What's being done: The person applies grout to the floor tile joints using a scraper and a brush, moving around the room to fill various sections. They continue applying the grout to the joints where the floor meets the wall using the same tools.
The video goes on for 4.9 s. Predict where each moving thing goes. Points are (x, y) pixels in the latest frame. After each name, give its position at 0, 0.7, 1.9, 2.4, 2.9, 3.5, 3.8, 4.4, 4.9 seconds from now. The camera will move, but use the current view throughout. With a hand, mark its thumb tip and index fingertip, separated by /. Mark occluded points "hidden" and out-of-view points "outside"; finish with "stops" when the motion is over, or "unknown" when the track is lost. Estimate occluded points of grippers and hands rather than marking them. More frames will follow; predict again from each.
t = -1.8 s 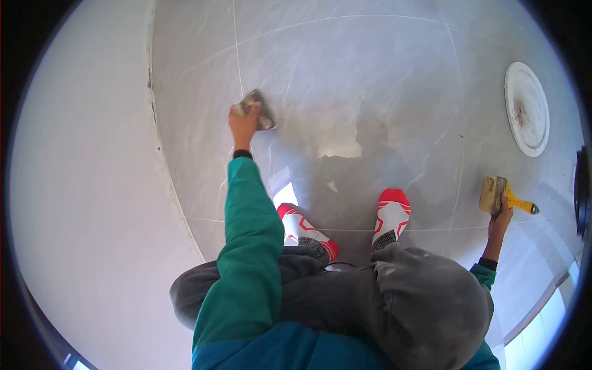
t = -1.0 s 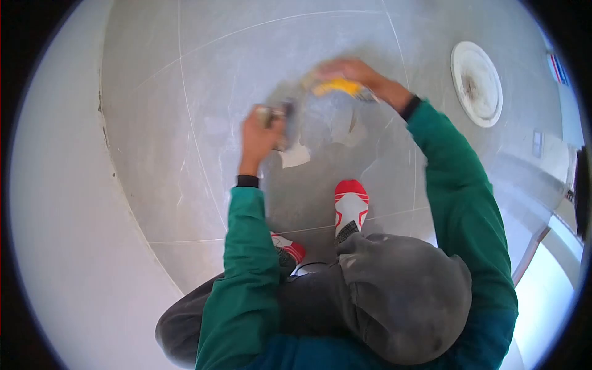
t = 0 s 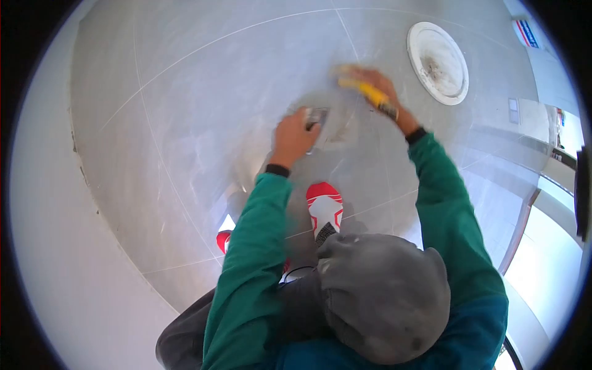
dirty metal scraper: (315, 121) (283, 121) (271, 123) (271, 129) (309, 155) (319, 136) (318, 135) (341, 124) (428, 62)
yellow-handled brush: (367, 92) (348, 146) (341, 146) (339, 158) (411, 153) (388, 131) (349, 139) (366, 129) (465, 85)
left hand: (316, 125)/(305, 117) (285, 117)/(275, 116) (270, 118)/(265, 118) (271, 129)/(267, 129) (308, 156)/(294, 154) (320, 136)/(305, 137) (318, 136)/(304, 136) (346, 124)/(335, 123) (430, 63)/(424, 59)
right hand: (360, 89)/(348, 77) (359, 146)/(362, 126) (330, 151)/(352, 133) (326, 160)/(350, 145) (394, 153)/(407, 140) (381, 134)/(386, 124) (341, 145)/(344, 132) (360, 133)/(363, 123) (457, 79)/(454, 84)

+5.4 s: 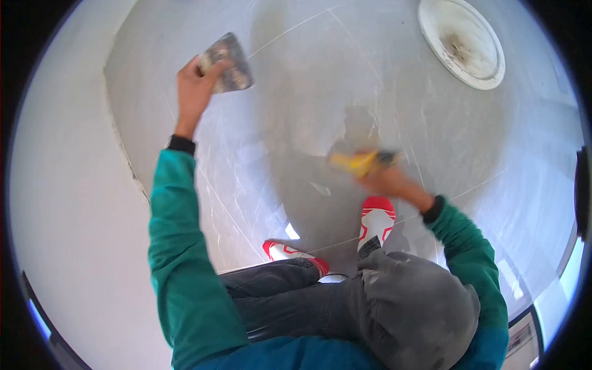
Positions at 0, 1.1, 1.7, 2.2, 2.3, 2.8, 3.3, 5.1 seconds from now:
dirty metal scraper: (227, 65) (173, 212) (171, 246) (187, 281) (192, 299) (194, 302) (214, 288) hidden
yellow-handled brush: (359, 163) (353, 29) (339, 27) (262, 207) (240, 115) (241, 219) (183, 78) (192, 287)
left hand: (224, 62)/(221, 63) (166, 215)/(166, 213) (172, 250)/(165, 244) (186, 285)/(181, 280) (193, 304)/(189, 301) (193, 306)/(190, 303) (211, 291)/(217, 295) (222, 254)/(218, 249)
right hand: (354, 174)/(354, 158) (360, 42)/(360, 30) (346, 36)/(341, 25) (267, 208)/(262, 203) (242, 138)/(250, 127) (250, 217)/(251, 214) (184, 95)/(188, 78) (196, 292)/(193, 289)

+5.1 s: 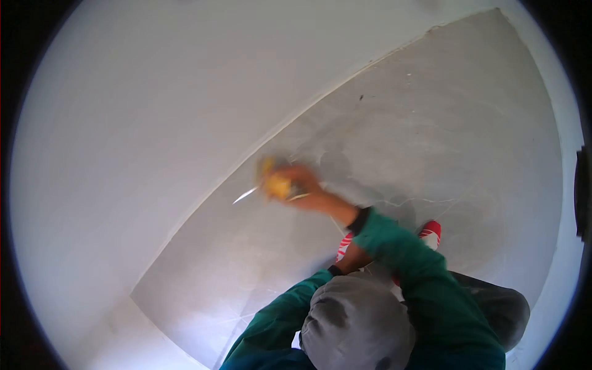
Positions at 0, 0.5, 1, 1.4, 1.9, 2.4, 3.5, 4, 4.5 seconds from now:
dirty metal scraper: hidden (386, 240) (385, 239) (383, 244) (388, 239) (387, 240) (363, 245) (262, 208) (298, 197)
yellow-handled brush: (278, 182) (451, 60) (454, 66) (335, 148) (463, 94) (478, 103) (299, 182) (421, 124) (413, 137)
left hand: (385, 245)/(384, 233) (381, 242)/(377, 235) (382, 241)/(378, 237) (383, 242)/(380, 237) (384, 241)/(378, 238) (383, 242)/(380, 237) (355, 244)/(355, 239) (265, 207)/(255, 207) (299, 197)/(288, 190)
right hand: (274, 194)/(271, 181) (438, 54)/(441, 54) (444, 65)/(445, 61) (320, 157)/(314, 135) (449, 99)/(449, 79) (470, 106)/(474, 89) (296, 193)/(289, 183) (413, 126)/(409, 109) (405, 142)/(401, 123)

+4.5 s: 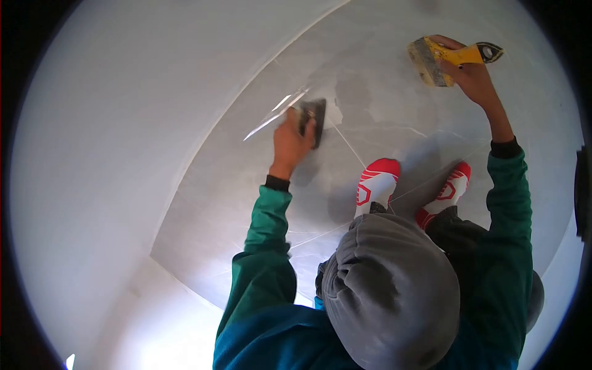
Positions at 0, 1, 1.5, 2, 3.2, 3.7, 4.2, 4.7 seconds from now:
dirty metal scraper: (312, 121) (268, 148) (277, 106) (278, 98) (462, 64) (486, 49) (471, 69) (467, 55)
yellow-handled brush: (450, 57) (444, 67) (337, 154) hidden (564, 149) (554, 137) (555, 147) (555, 145)
left hand: (314, 121)/(300, 114) (276, 148)/(267, 146) (276, 102)/(260, 99) (280, 93)/(262, 92) (467, 69)/(454, 52) (489, 56)/(483, 39) (469, 69)/(467, 49) (470, 56)/(460, 35)
right hand: (441, 61)/(434, 39) (435, 71)/(427, 47) (338, 166)/(346, 158) unknown

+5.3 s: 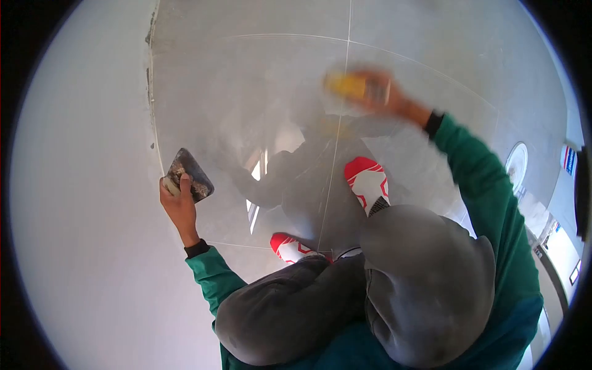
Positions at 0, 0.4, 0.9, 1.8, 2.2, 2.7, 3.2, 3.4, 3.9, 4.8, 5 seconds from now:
dirty metal scraper: (188, 178) (201, 180) (202, 179) (250, 224) (260, 117) (235, 82) (235, 65) (260, 17) (251, 23) (235, 89) (233, 100)
yellow-handled brush: (350, 85) (337, 176) (353, 54) (426, 91) outside (514, 118) (506, 125) (528, 67) (508, 44) (454, 92) (446, 100)
left hand: (184, 174)/(182, 180) (199, 178)/(194, 183) (198, 177)/(193, 183) (251, 223)/(236, 225) (258, 110)/(212, 124) (233, 70)/(211, 74) (233, 49)/(209, 58) (263, 0)/(232, 6) (244, 9)/(222, 12) (246, 148)/(226, 116) (207, 123)/(204, 115)
right hand: (350, 101)/(345, 82) (342, 171)/(334, 166) (358, 61)/(350, 62) (429, 98)/(421, 73) outside (509, 111)/(509, 107) (502, 110)/(511, 121) (523, 60)/(522, 65) (503, 38)/(507, 45) (451, 91)/(449, 89) (451, 101)/(455, 108)

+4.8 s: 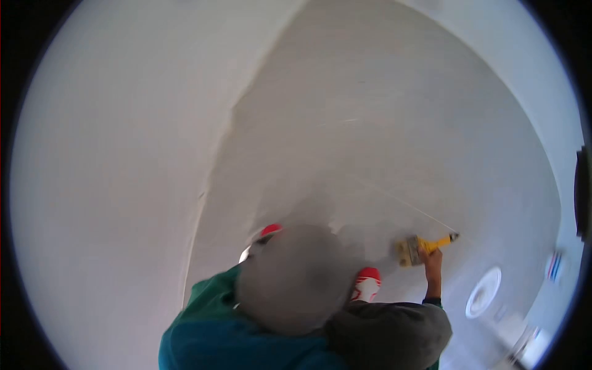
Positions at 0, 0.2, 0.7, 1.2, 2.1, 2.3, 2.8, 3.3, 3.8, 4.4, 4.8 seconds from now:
dirty metal scraper: (326, 228) (321, 230) (315, 230) (315, 231) (271, 198) (229, 182) (165, 180) (169, 193) (165, 203) (162, 218) (163, 214)
yellow-handled brush: (424, 248) (421, 249) (424, 249) (424, 249) (450, 212) (412, 140) (222, 185) (224, 184) (234, 171) (286, 77) (289, 80)
left hand: (323, 257)/(318, 240) (303, 234)/(298, 225) (312, 233)/(309, 235) (311, 234)/(310, 236) (266, 194)/(264, 200) (224, 179)/(223, 185) (153, 178)/(150, 183) (161, 188)/(155, 196) (154, 196)/(153, 208) (149, 211)/(149, 226) (150, 209)/(148, 218)
right hand: (420, 248)/(421, 246) (423, 251)/(425, 255) (446, 258)/(436, 263) (443, 264)/(443, 262) (453, 214)/(454, 209) (412, 138)/(414, 123) (221, 187)/(217, 179) (224, 185)/(219, 176) (226, 167)/(225, 165) (267, 86)/(271, 84) (281, 83)/(285, 78)

